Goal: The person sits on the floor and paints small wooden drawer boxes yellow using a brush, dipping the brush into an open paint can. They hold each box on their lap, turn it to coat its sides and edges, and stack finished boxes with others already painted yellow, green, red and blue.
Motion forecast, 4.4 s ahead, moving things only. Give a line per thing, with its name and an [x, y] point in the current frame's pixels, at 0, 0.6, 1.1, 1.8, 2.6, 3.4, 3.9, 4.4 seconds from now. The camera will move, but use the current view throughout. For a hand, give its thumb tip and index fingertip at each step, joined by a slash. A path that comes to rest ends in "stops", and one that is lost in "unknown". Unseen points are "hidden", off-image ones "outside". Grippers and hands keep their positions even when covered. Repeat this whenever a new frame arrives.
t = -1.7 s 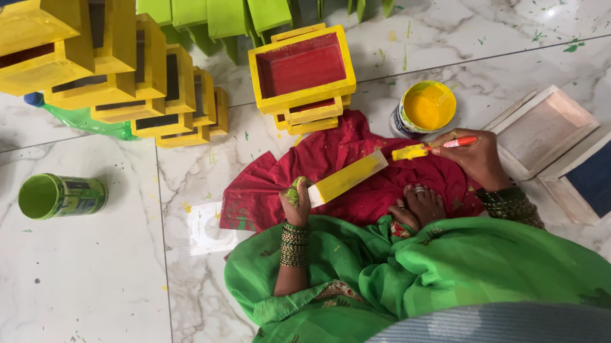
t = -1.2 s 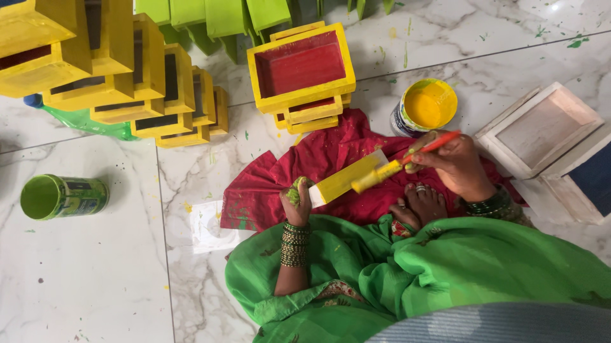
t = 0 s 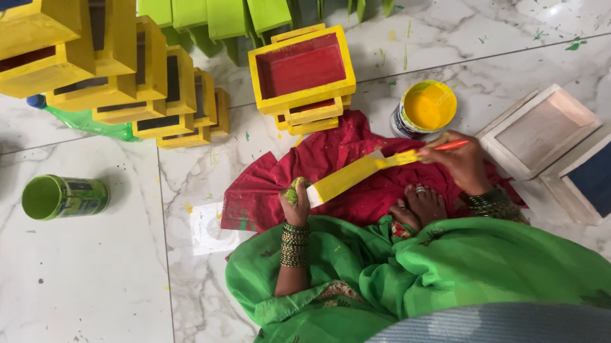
small wooden drawer box: [347, 178] [347, 179] [348, 182] [345, 179] [343, 179] [293, 189] stops
orange-handled paintbrush: [422, 153] [435, 145] [433, 144] [434, 153] [429, 151] [467, 106] [464, 105] [487, 122]
left hand: [302, 177]/[308, 183] [300, 177]/[308, 183] [302, 176]/[306, 178] [298, 173]/[307, 181] [296, 174]/[305, 183] [284, 187]/[267, 178] [283, 186]/[268, 179] [268, 187]/[261, 171]
right hand: [426, 149]/[427, 147] [437, 141]/[440, 139] [438, 138]/[440, 136] [442, 151]/[444, 150] [440, 146]/[438, 144] [467, 105]/[470, 101] [468, 105]/[471, 101] [500, 116]/[500, 112]

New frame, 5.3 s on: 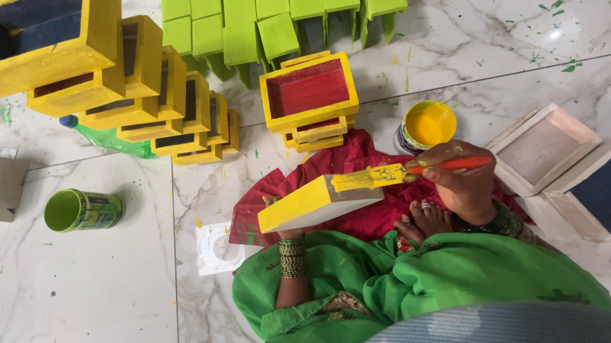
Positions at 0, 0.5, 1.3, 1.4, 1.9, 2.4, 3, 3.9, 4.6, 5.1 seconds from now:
small wooden drawer box: [320, 204] [318, 202] [321, 202] [321, 203] [323, 201] [321, 200] [307, 203] [306, 206] [308, 201] [307, 200]
orange-handled paintbrush: [412, 171] [417, 170] [408, 175] [405, 179] [407, 181] [424, 174] [448, 166] [414, 188] [398, 196] [413, 183]
left hand: [268, 200]/[278, 184] [264, 194]/[275, 180] [263, 195]/[279, 187] [261, 194]/[278, 187] [260, 192]/[280, 186] [262, 194]/[282, 183] [272, 196]/[280, 172] [290, 193]/[293, 177] [262, 196]/[282, 171] [271, 194]/[285, 171]
right hand: [429, 171]/[429, 161] [430, 170]/[430, 165] [423, 175]/[423, 167] [418, 179]/[418, 171] [421, 180]/[419, 174] [436, 176]/[437, 169] [469, 179]/[466, 170] [432, 197]/[428, 190] [416, 204]/[412, 196] [430, 193]/[430, 180]

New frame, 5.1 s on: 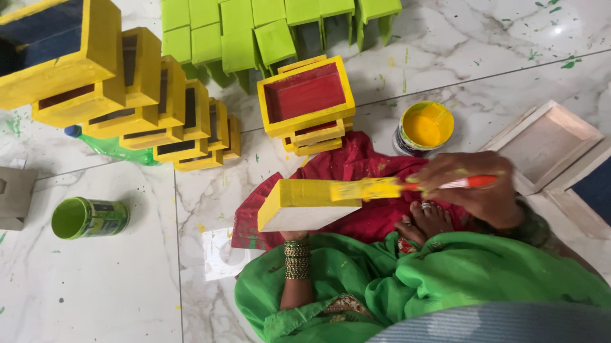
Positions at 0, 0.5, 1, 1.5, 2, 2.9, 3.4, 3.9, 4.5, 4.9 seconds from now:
small wooden drawer box: [307, 205] [300, 202] [302, 206] [303, 208] [295, 205] [321, 191] [331, 193] [311, 205] [306, 182] [305, 184]
orange-handled paintbrush: [411, 187] [433, 179] [415, 185] [391, 189] [404, 192] [471, 150] [469, 132] [448, 126] [477, 131] [474, 134]
left hand: [271, 200]/[285, 176] [260, 202]/[275, 175] [259, 202]/[276, 176] [262, 202]/[280, 176] [259, 204]/[274, 178] [263, 197]/[290, 178] [302, 207]/[309, 199] [297, 216]/[295, 195] [292, 203]/[291, 181] [290, 206]/[289, 184]
right hand: [428, 196]/[427, 184] [446, 188]/[444, 178] [431, 193]/[430, 184] [408, 196]/[406, 187] [422, 202]/[420, 191] [483, 159]/[484, 154] [471, 139]/[473, 129] [441, 126]/[443, 122] [493, 134]/[491, 127] [486, 140]/[485, 131]

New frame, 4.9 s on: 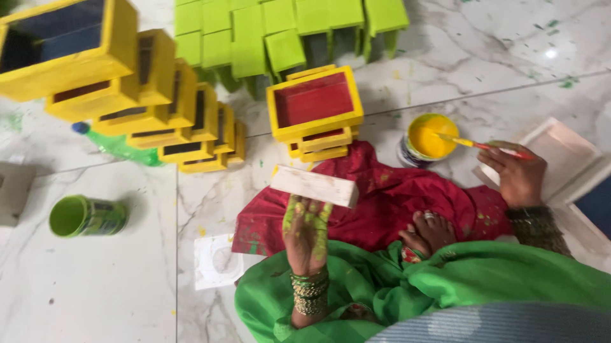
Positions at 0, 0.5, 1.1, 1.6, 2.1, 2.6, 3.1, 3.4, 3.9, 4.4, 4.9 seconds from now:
small wooden drawer box: [314, 188] [316, 181] [309, 174] [307, 177] [300, 184] [319, 188] [326, 191] [316, 190] [309, 196] [264, 199] [262, 203]
orange-handled paintbrush: [480, 146] [471, 149] [442, 144] [434, 143] [457, 146] [408, 180] [375, 192] [399, 191] [384, 164] [341, 200] [372, 155]
left hand: [298, 209]/[298, 188] [302, 200]/[291, 177] [271, 190]/[294, 170] [261, 195]/[286, 170] [261, 205]/[284, 182] [280, 213]/[308, 184] [292, 217]/[320, 190] [284, 219]/[311, 188] [329, 206]/[319, 196] [328, 218]/[312, 206] [327, 219]/[313, 209]
right hand: [493, 151]/[492, 143] [466, 170]/[468, 150] [386, 213]/[384, 211] [408, 185]/[408, 182] [453, 164]/[454, 160] [427, 182]/[431, 173] [394, 199]/[394, 188] [421, 194]/[420, 183] [401, 168]/[390, 159] [360, 203]/[352, 195] [390, 156]/[384, 153]

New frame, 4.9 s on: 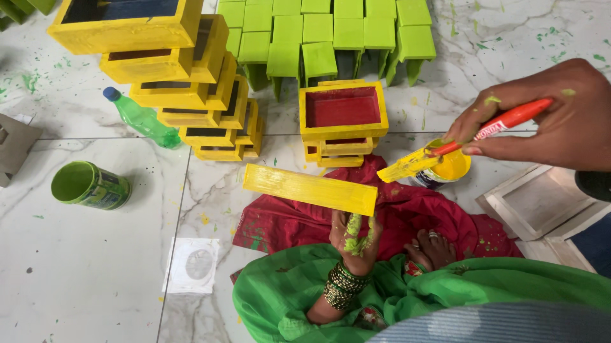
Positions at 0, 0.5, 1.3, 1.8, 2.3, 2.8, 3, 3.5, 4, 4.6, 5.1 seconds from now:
small wooden drawer box: [310, 190] [323, 193] [344, 200] [345, 201] [348, 204] [344, 200] [349, 203] [344, 199] [332, 197] [339, 199] [324, 195]
orange-handled paintbrush: [453, 145] [461, 150] [414, 185] [417, 194] [400, 199] [412, 200] [403, 204] [422, 198] [437, 208] [412, 210] [427, 199]
left hand: [372, 214]/[362, 201] [370, 219]/[353, 202] [342, 216]/[328, 198] [343, 218]/[329, 198] [346, 221]/[331, 201] [346, 220]/[331, 198] [352, 224]/[335, 199] [344, 222]/[326, 198] [329, 217]/[310, 193] [336, 220]/[316, 193] [323, 216]/[300, 190]
right hand: [472, 147]/[468, 144] [485, 156]/[483, 149] [442, 193]/[437, 175] [442, 198]/[435, 187] [424, 207]/[419, 195] [437, 211]/[434, 199] [425, 215]/[420, 201] [447, 204]/[444, 194] [458, 218]/[454, 208] [431, 221]/[425, 211] [449, 208]/[446, 197]

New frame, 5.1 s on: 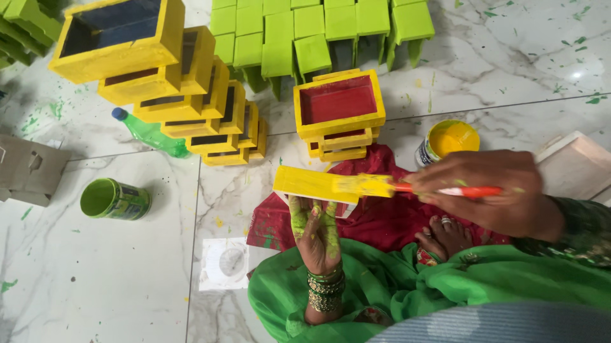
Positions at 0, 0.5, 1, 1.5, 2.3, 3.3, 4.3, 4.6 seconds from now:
small wooden drawer box: [318, 190] [343, 191] [324, 185] [335, 189] [330, 189] [314, 189] [337, 185] [329, 175]
orange-handled paintbrush: [407, 188] [376, 179] [427, 184] [378, 187] [410, 183] [449, 188] [407, 214] [411, 207]
left hand: [317, 211]/[294, 186] [345, 216]/[322, 186] [327, 208]/[303, 182] [338, 215]/[315, 186] [330, 212]/[313, 184] [325, 209]/[305, 183] [342, 211]/[329, 185] [349, 208]/[329, 179]
right hand: [430, 196]/[425, 185] [397, 188]/[391, 179] [447, 191]/[439, 178] [394, 195]/[388, 187] [437, 190]/[427, 181] [473, 194]/[465, 184] [407, 220]/[359, 188] [409, 215]/[370, 185]

